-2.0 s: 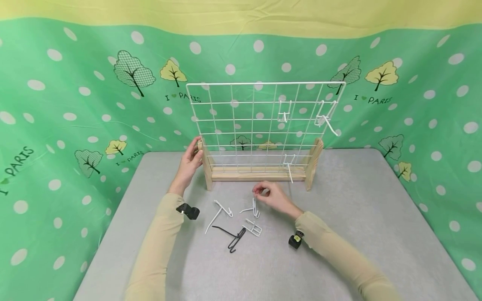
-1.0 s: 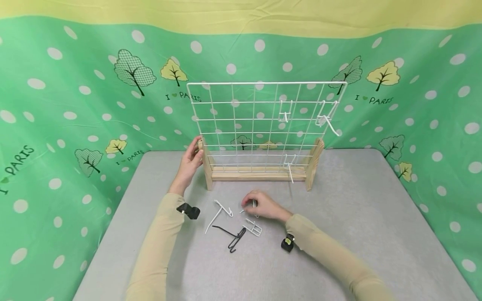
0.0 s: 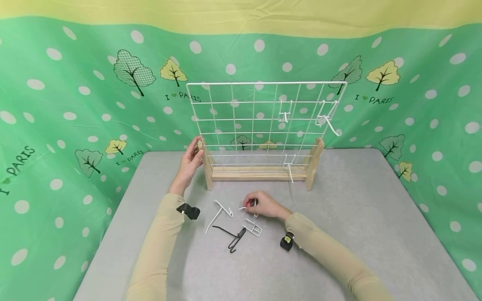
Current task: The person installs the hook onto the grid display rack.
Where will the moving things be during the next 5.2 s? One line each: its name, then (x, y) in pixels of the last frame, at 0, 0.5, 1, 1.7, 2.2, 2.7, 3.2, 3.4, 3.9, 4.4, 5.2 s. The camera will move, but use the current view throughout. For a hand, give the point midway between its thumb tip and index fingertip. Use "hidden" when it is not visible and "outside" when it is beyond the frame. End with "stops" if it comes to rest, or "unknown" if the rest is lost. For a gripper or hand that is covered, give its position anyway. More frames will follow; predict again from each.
small white wire hook: (253, 208) (249, 208) (246, 206) (250, 202) (252, 197) (251, 191) (251, 182) (252, 181) (256, 176) (259, 171) (263, 163)
right hand: (242, 211) (244, 204) (246, 203) (249, 199) (251, 194) (251, 187) (254, 178) (255, 176) (258, 170) (262, 165) (267, 157)

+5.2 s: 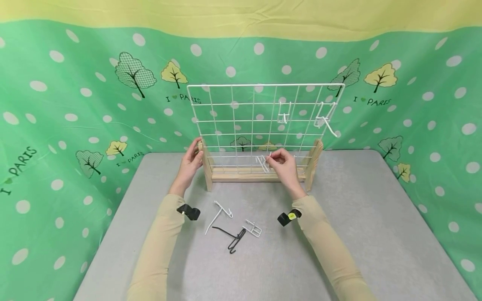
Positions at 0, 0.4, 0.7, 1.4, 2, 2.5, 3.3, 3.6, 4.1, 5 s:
right hand: (266, 158) (263, 154) (262, 154) (259, 157) (257, 166) (257, 170) (261, 179) (258, 187) (252, 208) (252, 225)

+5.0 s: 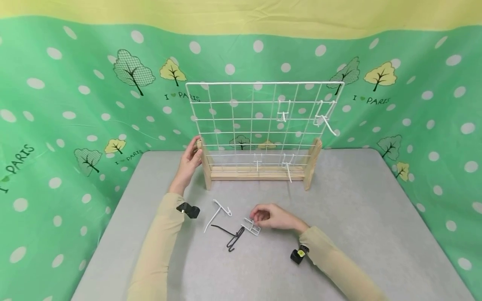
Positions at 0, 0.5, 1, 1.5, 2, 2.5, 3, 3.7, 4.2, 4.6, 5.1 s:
small white wire hook: (252, 226) (251, 226) (250, 219) (250, 214) (254, 204) (255, 199) (255, 198) (255, 199) (254, 196) (252, 190) (248, 184)
right hand: (251, 224) (247, 226) (247, 217) (251, 214) (256, 203) (257, 198) (258, 197) (258, 197) (257, 193) (256, 188) (252, 182)

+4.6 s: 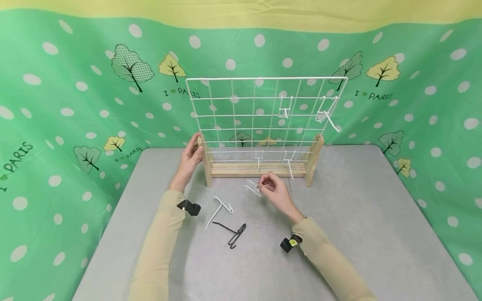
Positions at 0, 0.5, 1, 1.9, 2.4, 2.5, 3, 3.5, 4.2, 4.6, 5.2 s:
small white wire hook: (254, 187) (249, 182) (245, 177) (241, 167) (239, 162) (237, 162) (233, 158) (228, 156) (227, 156) (227, 156) (229, 160)
right hand: (258, 185) (253, 180) (249, 174) (245, 165) (242, 161) (240, 161) (234, 156) (229, 155) (228, 155) (227, 155) (229, 172)

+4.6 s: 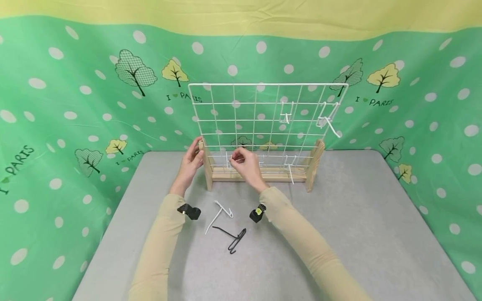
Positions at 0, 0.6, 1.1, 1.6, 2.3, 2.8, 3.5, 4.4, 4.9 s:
black wire hook: (234, 238) (234, 238) (234, 238) (234, 238) (235, 241) (238, 244) (239, 231) (246, 216) (250, 209)
right hand: (228, 159) (230, 176) (232, 196) (230, 224) (228, 236) (229, 240) (232, 226) (243, 213) (252, 205)

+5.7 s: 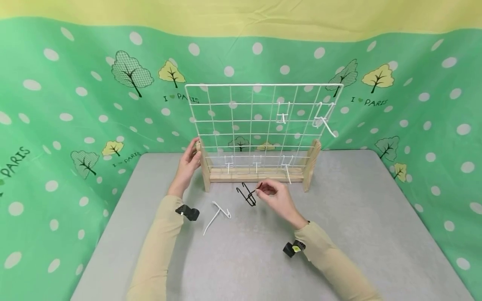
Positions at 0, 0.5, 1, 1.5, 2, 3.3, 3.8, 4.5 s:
black wire hook: (248, 194) (249, 180) (246, 174) (247, 168) (250, 158) (244, 128) (244, 118) (241, 117)
right hand: (254, 191) (255, 178) (256, 175) (255, 171) (256, 160) (248, 131) (247, 121) (239, 121)

